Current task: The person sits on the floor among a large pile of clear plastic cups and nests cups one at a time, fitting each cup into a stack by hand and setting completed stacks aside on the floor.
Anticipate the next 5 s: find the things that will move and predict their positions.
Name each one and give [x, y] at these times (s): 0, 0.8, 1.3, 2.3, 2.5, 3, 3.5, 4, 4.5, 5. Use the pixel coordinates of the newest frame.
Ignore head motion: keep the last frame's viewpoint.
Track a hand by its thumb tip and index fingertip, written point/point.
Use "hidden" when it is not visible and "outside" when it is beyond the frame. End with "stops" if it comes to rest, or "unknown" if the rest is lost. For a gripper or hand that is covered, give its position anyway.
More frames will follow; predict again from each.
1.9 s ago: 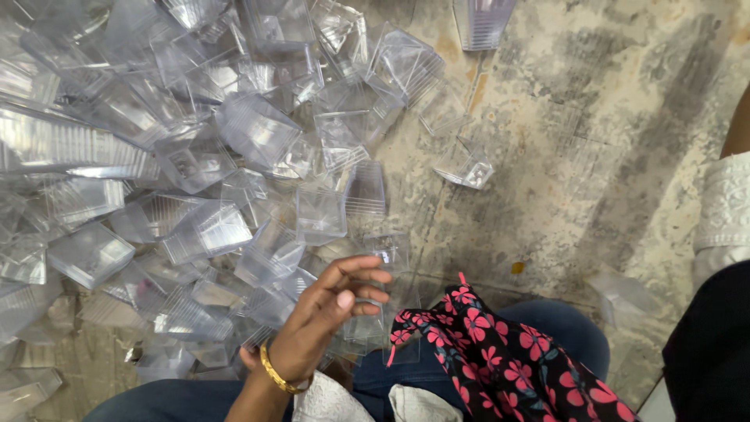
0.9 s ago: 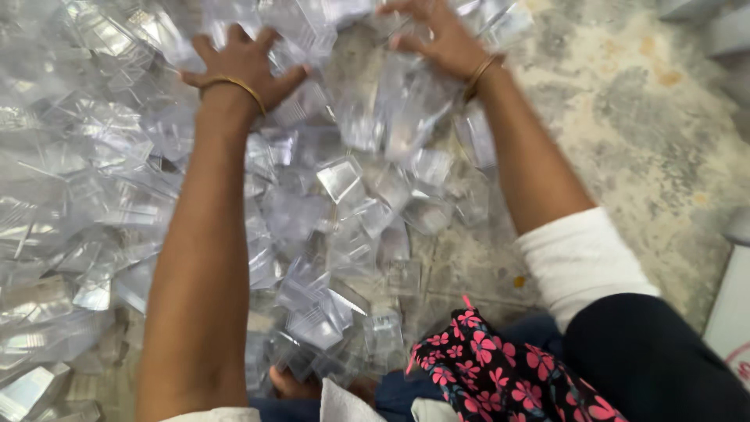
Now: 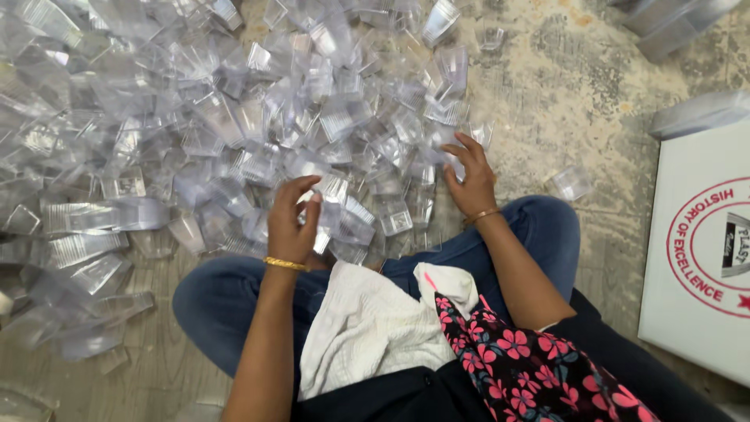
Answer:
stack of nested clear plastic cups: [309, 209] [344, 198] [321, 189] [308, 192] [308, 191] [307, 189] [311, 187] [303, 186] stops
clear plastic cup: [449, 155] [366, 183] hidden hidden hidden hidden hidden hidden hidden hidden
left hand: [319, 195]/[318, 178] [362, 212]/[359, 176] [315, 180]/[316, 165] [311, 175]/[304, 167] [312, 174]/[305, 167] [313, 173]/[304, 166] [312, 170]/[305, 164] [307, 173]/[298, 164] stops
right hand: [451, 168]/[447, 149] [369, 191]/[369, 167] [427, 178]/[443, 145] [429, 176]/[443, 144] [429, 176]/[443, 143] [429, 175]/[443, 143] [372, 221]/[376, 183] [362, 231]/[364, 215] [377, 223]/[368, 205] [380, 225]/[370, 207]

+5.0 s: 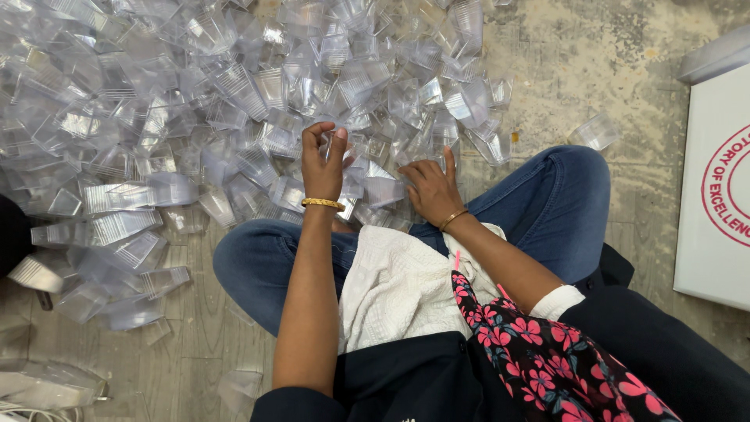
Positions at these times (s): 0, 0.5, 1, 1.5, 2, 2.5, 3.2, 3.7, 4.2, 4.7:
stack of nested clear plastic cups: [339, 147] [341, 147] [369, 154] [347, 148] [341, 148] [345, 146] [370, 159] [369, 158] [369, 155] [379, 159]
clear plastic cup: [410, 163] [424, 181] [405, 150] hidden hidden hidden hidden hidden hidden hidden
clear plastic cup: [490, 144] [490, 144] [490, 144] [490, 144] [490, 144] [490, 144] [490, 144] [492, 136] [466, 120] [424, 148]
left hand: [343, 132]/[332, 127] [345, 132]/[336, 126] [368, 143]/[370, 130] [347, 129]/[348, 130] [334, 124]/[335, 129] [341, 125]/[337, 132] [377, 145]/[373, 146] [376, 143]/[370, 144] [374, 134]/[373, 139] [383, 139]/[386, 141]
right hand: [411, 189]/[400, 171] [425, 176]/[419, 162] [416, 157]/[415, 138] [416, 190]/[411, 164] [421, 191]/[413, 177] [423, 196]/[417, 182] [443, 178]/[436, 170] [497, 147]/[503, 129] [469, 154]/[478, 143] [442, 160]/[435, 131]

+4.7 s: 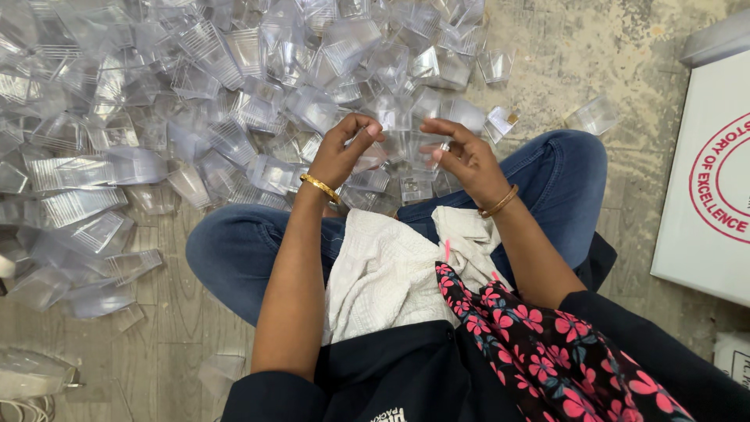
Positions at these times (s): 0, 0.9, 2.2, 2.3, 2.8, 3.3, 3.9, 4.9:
stack of nested clear plastic cups: [369, 150] [374, 158] [391, 137] [393, 141] [371, 137] [352, 124] [356, 138] [373, 148]
left hand: [374, 129]/[377, 130] [363, 116]/[386, 132] [397, 164]/[389, 122] [397, 164]/[389, 125] [362, 120]/[366, 113] [328, 103]/[338, 103] [343, 104]/[352, 110] [364, 109]/[384, 120]
right hand: [436, 155]/[429, 123] [386, 181]/[384, 150] [411, 155]/[402, 138] [409, 154]/[401, 140] [445, 128]/[441, 106] [455, 129]/[475, 100] [460, 131]/[485, 98] [459, 114]/[461, 97]

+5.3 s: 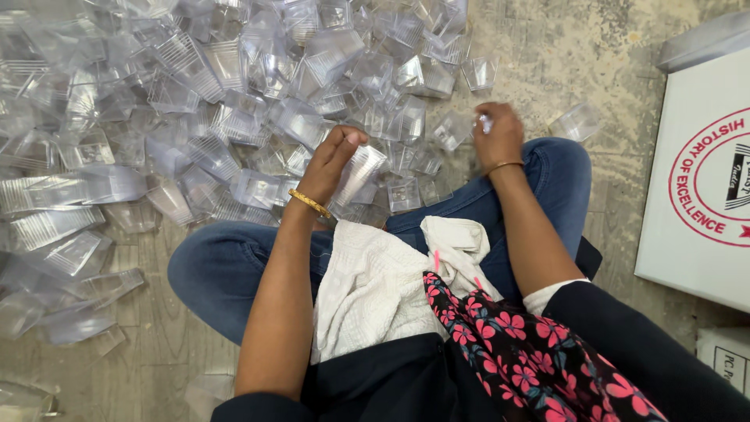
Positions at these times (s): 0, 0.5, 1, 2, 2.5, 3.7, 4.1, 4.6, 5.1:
stack of nested clear plastic cups: [357, 173] [355, 169] [358, 167] [360, 168] [379, 217] [368, 204] [371, 180] [373, 196] [387, 201]
clear plastic cup: [451, 131] [451, 131] [450, 171] [433, 165] hidden hidden hidden hidden hidden
clear plastic cup: hidden hidden hidden hidden [432, 147] [432, 147] [432, 147] [434, 150] [409, 164]
left hand: [353, 138]/[365, 141] [352, 134]/[360, 137] [355, 134]/[361, 135] [362, 134]/[363, 136] [405, 198]/[413, 156] [390, 169]/[392, 171] [375, 138]/[388, 141] [381, 157]/[386, 160] [401, 171]/[409, 150]
right hand: [478, 121]/[480, 110] [461, 140]/[471, 111] [453, 196]/[457, 150] [437, 190]/[438, 149] [413, 235]/[395, 181] [433, 179]/[429, 177] [449, 164]/[451, 154] [455, 161]/[447, 155] [427, 169]/[419, 163]

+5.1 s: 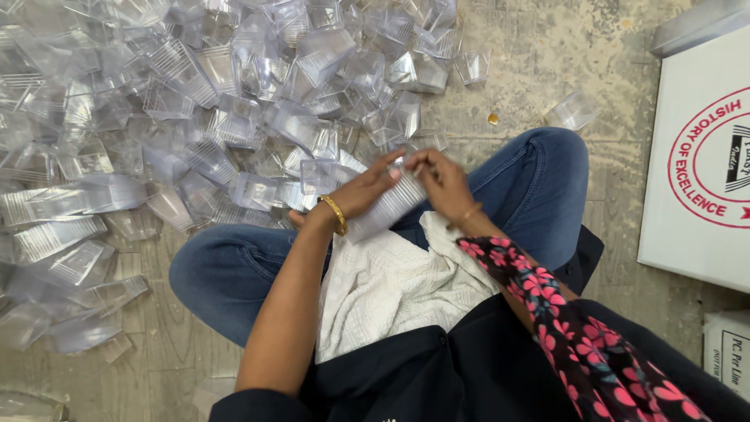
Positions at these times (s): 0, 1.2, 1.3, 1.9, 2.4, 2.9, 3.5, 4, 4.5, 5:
stack of nested clear plastic cups: [384, 204] [359, 178] [354, 172] [360, 179] [358, 178] [367, 182] [354, 148] [338, 147] [346, 158] [353, 148]
clear plastic cup: hidden hidden hidden hidden [414, 152] [394, 141] hidden hidden hidden hidden
left hand: [397, 174]/[404, 154] [348, 135]/[364, 125] [337, 126]/[356, 122] [350, 137]/[364, 129] [346, 133]/[360, 127] [360, 140]/[372, 126] [320, 117]/[317, 76] [277, 118]/[322, 94] [297, 122]/[341, 99] [354, 150]/[321, 84]
right hand: [421, 172]/[414, 166] [402, 129]/[393, 122] [414, 153]/[397, 141] [429, 141]/[427, 130] [424, 145]/[426, 143] [426, 139]/[419, 134] [363, 208]/[363, 166] [365, 211]/[370, 164] [366, 222]/[382, 126] [365, 203]/[379, 131]

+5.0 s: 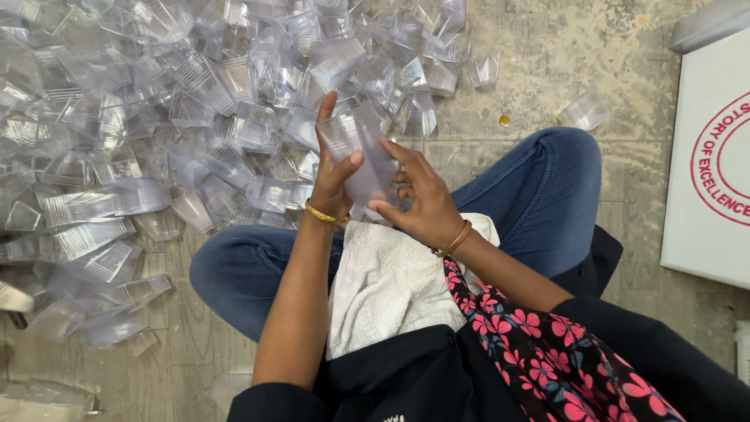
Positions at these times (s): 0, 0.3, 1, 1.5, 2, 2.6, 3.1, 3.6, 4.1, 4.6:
stack of nested clear plastic cups: [360, 156] [366, 153] [394, 183] [400, 194] [396, 188] [371, 167] [370, 164] [387, 186] [391, 174] [512, 57]
clear plastic cup: [482, 69] [482, 69] [482, 69] [482, 69] [482, 69] [482, 69] [490, 58] [410, 144] hidden hidden
left hand: [360, 158]/[329, 97] [365, 160]/[340, 101] [385, 161]/[389, 124] [403, 172]/[418, 147] [390, 165]/[408, 137] [335, 121]/[356, 108] [342, 120]/[366, 112] [384, 142]/[396, 122] [361, 130]/[386, 117] [360, 122]/[368, 108]
right hand: [371, 209]/[385, 139] [384, 208]/[392, 147] [426, 162]/[421, 139] [448, 177]/[439, 172] [562, 121]/[557, 122] [518, 64]/[506, 54] [504, 51]/[518, 24] [439, 144]/[428, 137] [399, 203]/[398, 150] [496, 61]/[520, 48]

